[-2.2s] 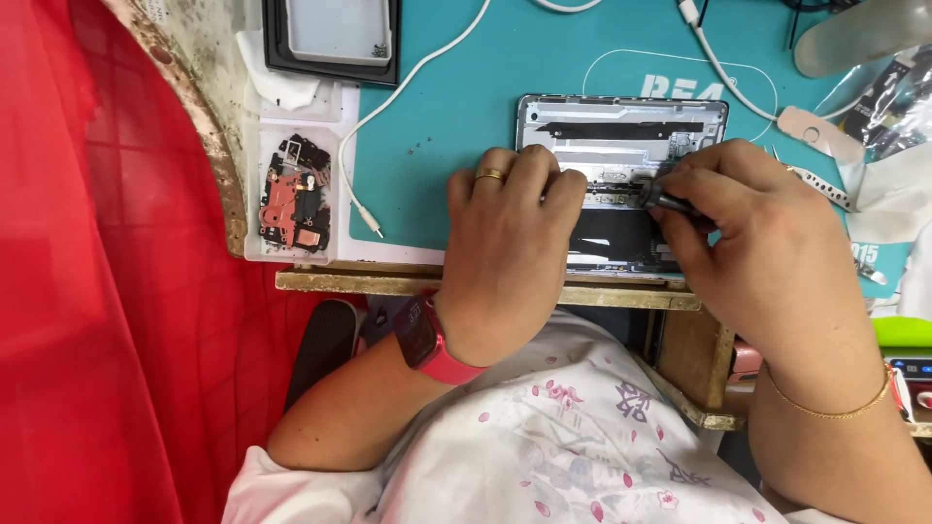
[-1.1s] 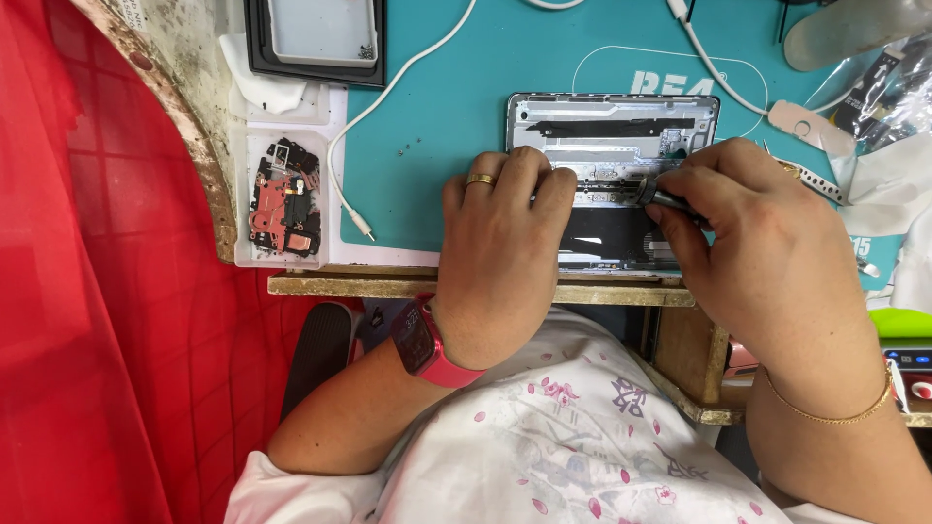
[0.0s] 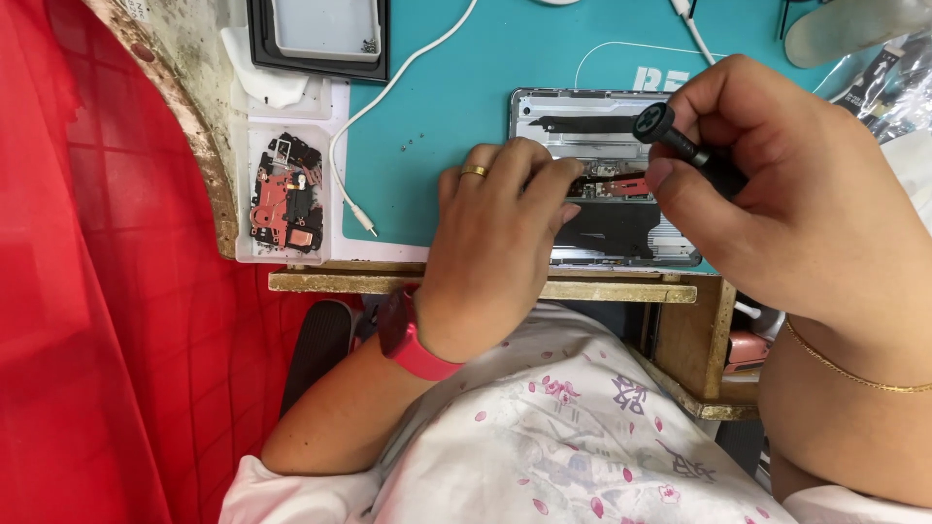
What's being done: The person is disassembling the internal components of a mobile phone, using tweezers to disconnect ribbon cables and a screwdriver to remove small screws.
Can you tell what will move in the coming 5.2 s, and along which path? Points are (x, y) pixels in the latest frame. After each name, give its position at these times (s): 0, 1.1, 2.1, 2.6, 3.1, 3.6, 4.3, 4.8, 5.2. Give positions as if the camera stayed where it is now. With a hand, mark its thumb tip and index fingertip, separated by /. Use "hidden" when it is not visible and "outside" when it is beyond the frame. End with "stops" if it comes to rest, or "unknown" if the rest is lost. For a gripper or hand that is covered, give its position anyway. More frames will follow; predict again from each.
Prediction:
black precision screwdriver: (699, 156) (674, 153) (757, 120) (640, 155) (635, 149) (636, 151) (617, 130) (623, 133) (636, 139)
black hinge strip with metal tabs: (600, 182) (578, 180) (392, 182) stops
left hand: (563, 201)/(574, 171) (528, 174)/(545, 191) (341, 182)/(371, 160) (576, 282)/(532, 136) (581, 280)/(529, 130) (584, 281)/(527, 129) (586, 281)/(526, 132) (513, 192)/(524, 170) (547, 169)/(549, 161)
right hand: (667, 168)/(684, 152) (645, 169)/(653, 147) (787, 82)/(724, 98) (634, 159)/(666, 132) (635, 152)/(665, 126) (633, 151)/(661, 131) (583, 150)/(639, 114) (602, 151)/(650, 114) (612, 158)/(668, 121)

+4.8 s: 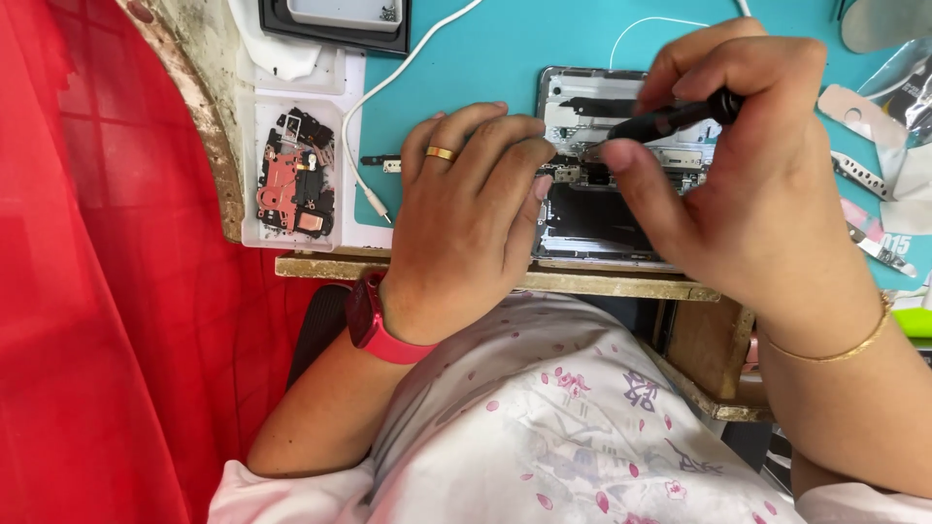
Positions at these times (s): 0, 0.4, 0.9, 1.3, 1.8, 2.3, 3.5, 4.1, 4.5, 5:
black precision screwdriver: (667, 121) (680, 128) (739, 137) (730, 143) (676, 171) (717, 159) (782, 151) (732, 156) (722, 160) (758, 149)
left hand: (538, 181)/(550, 158) (575, 157)/(577, 148) (566, 149)/(564, 164) (569, 153)/(563, 162) (579, 155)/(573, 150) (607, 165)/(563, 170) (463, 73)/(466, 78) (374, 110)/(411, 90) (429, 146)/(478, 116) (594, 167)/(638, 160)
right hand: (639, 140)/(702, 99) (650, 148)/(722, 108) (700, 150)/(787, 119) (696, 153)/(777, 125) (644, 187)/(722, 152) (694, 170)/(758, 143) (744, 160)/(839, 138) (682, 164)/(782, 137) (705, 168)/(765, 157) (728, 171)/(803, 143)

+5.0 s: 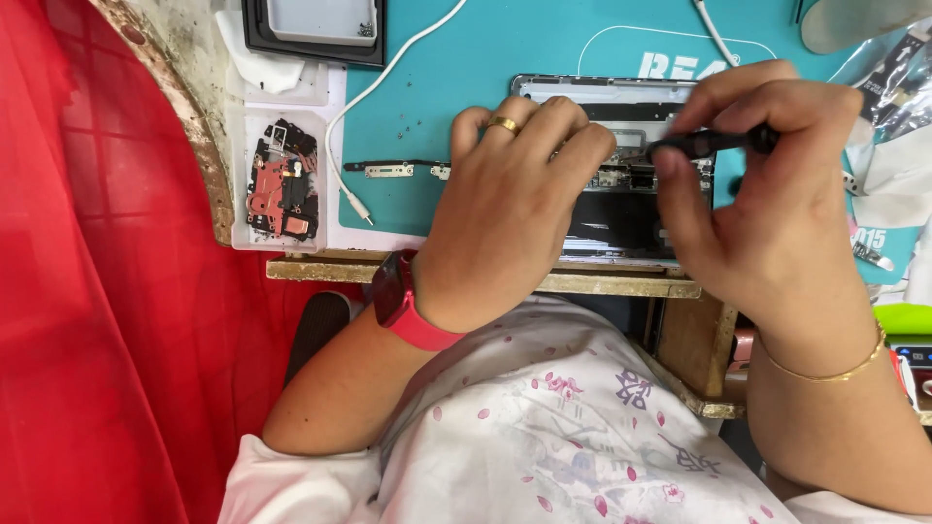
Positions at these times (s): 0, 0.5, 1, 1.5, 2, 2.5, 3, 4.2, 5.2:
black precision screwdriver: (705, 143) (709, 146) (776, 128) (785, 145) (744, 149) (754, 146) (731, 149) (768, 148) (769, 151)
left hand: (559, 165)/(600, 156) (600, 151)/(607, 162) (593, 140)/(610, 148) (572, 152)/(582, 162) (581, 157)/(583, 160) (590, 163)/(588, 158) (611, 167)/(560, 163) (618, 171)/(615, 171) (615, 170)/(589, 165)
right hand: (683, 165)/(742, 134) (680, 169)/(748, 138) (729, 140)/(839, 114) (743, 157)/(839, 136) (718, 156)/(785, 139) (711, 144)/(799, 137) (728, 178)/(775, 138) (741, 163)/(816, 136) (727, 140)/(804, 136)

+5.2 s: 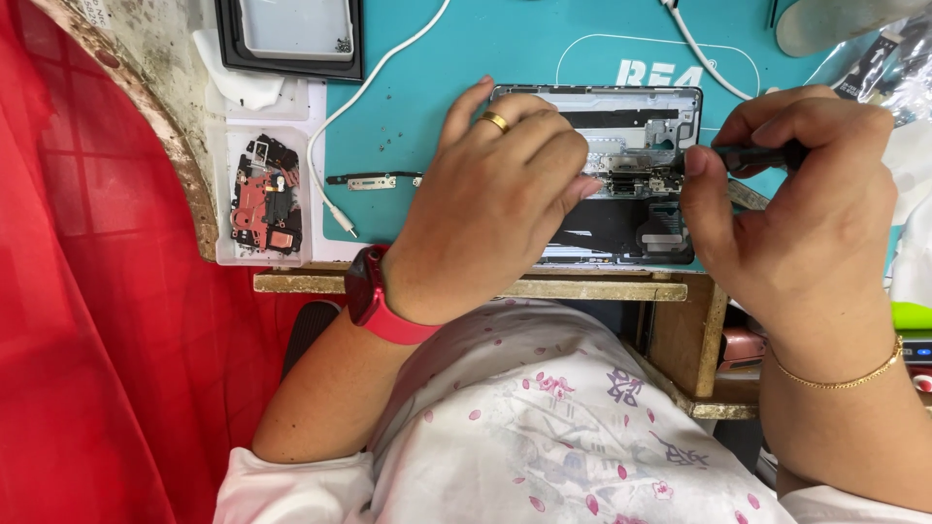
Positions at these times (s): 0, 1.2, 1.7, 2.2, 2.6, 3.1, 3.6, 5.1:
black precision screwdriver: (746, 157) (732, 158) (766, 153) (780, 157) (803, 146) (810, 133) (821, 127) hidden
black hinge strip with metal tabs: hidden hidden hidden (595, 166) (595, 166) (595, 166) (595, 166) (618, 162)
left hand: (595, 179)/(569, 175) (597, 176)/(561, 177) (622, 167)/(608, 181) (348, 149)/(389, 124) (338, 152)/(386, 108) (323, 156)/(388, 84) (329, 166)/(374, 113) (557, 151)/(567, 170)
right hand: (705, 147)/(779, 143) (725, 179)/(783, 147) (720, 171)/(818, 141) (817, 137)/(767, 134) (847, 129)/(798, 116) (853, 120)/(805, 108) (841, 121)/(816, 107) (668, 156)/(657, 160)

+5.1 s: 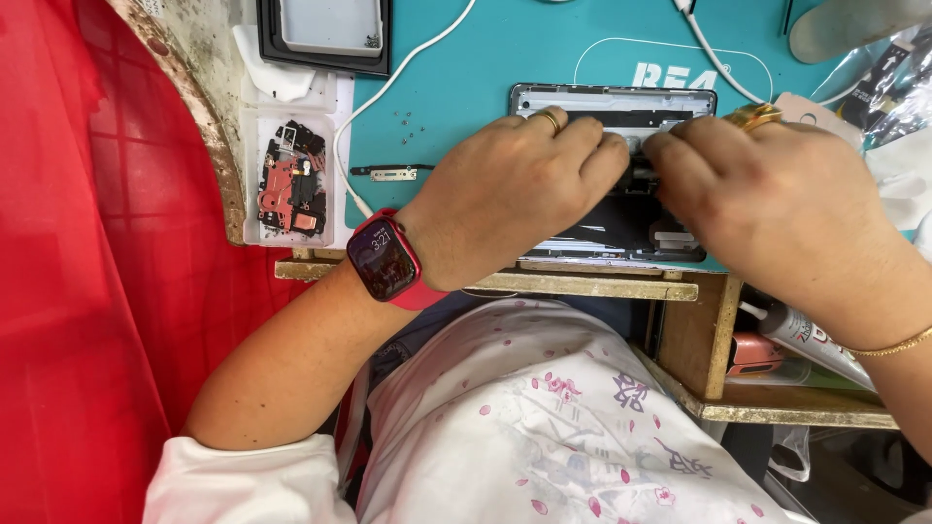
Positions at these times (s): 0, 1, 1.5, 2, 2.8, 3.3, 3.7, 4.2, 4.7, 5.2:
black hinge strip with metal tabs: (635, 160) (422, 91) (427, 108) stops
curved metal tweezers: (814, 173) (814, 173) (814, 173) (814, 173) (806, 165) (811, 226) (842, 205) (721, 202) (724, 202) (708, 188)
dark-handled pry knife: (799, 218) (799, 218) (799, 218) (799, 218) (799, 218) (783, 202) (843, 167) (875, 197) stops
left hand: (577, 147)/(586, 166) (357, 117)/(386, 98) (680, 460)/(704, 416) (664, 357)/(682, 345) (501, 243)/(491, 213) (533, 254)/(512, 209) (585, 265)/(603, 224) (596, 265)/(602, 224) (596, 270)/(601, 218) (585, 295)/(652, 111)
right hand: (684, 156)/(673, 160) (529, 68)/(535, 68) unknown

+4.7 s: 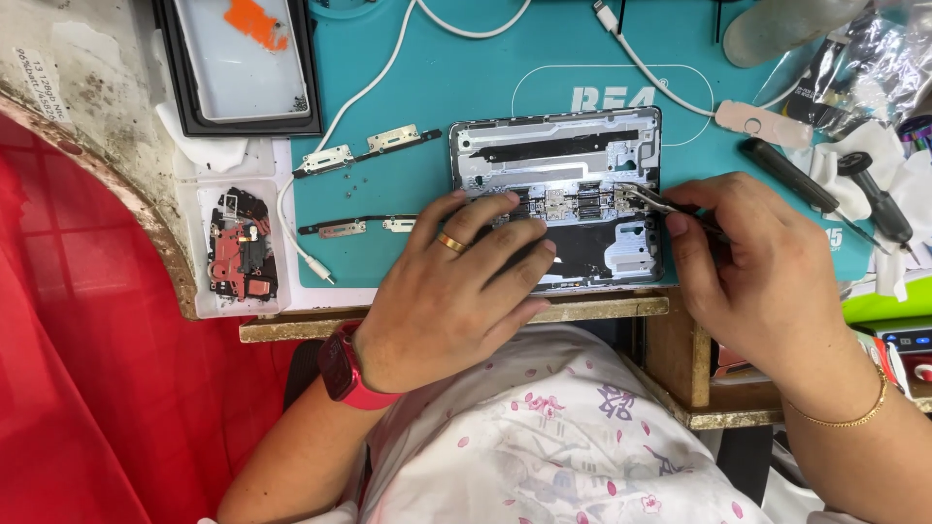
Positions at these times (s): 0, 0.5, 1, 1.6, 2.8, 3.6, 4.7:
curved metal tweezers: (673, 211) (654, 201) (643, 205) (629, 201) (646, 188) (685, 204) (637, 194)
left hand: (551, 297)/(546, 247) (547, 319)/(581, 136) (536, 309)/(570, 167) (536, 308)/(564, 164) (541, 310)/(560, 157) (541, 313)/(557, 168) (546, 314)/(557, 172)
right hand: (687, 217)/(673, 200) (681, 215)/(663, 198) (680, 227)/(658, 207) (659, 228)/(644, 209) (669, 200)/(658, 206) (701, 207)/(689, 202) (663, 194)/(650, 192)

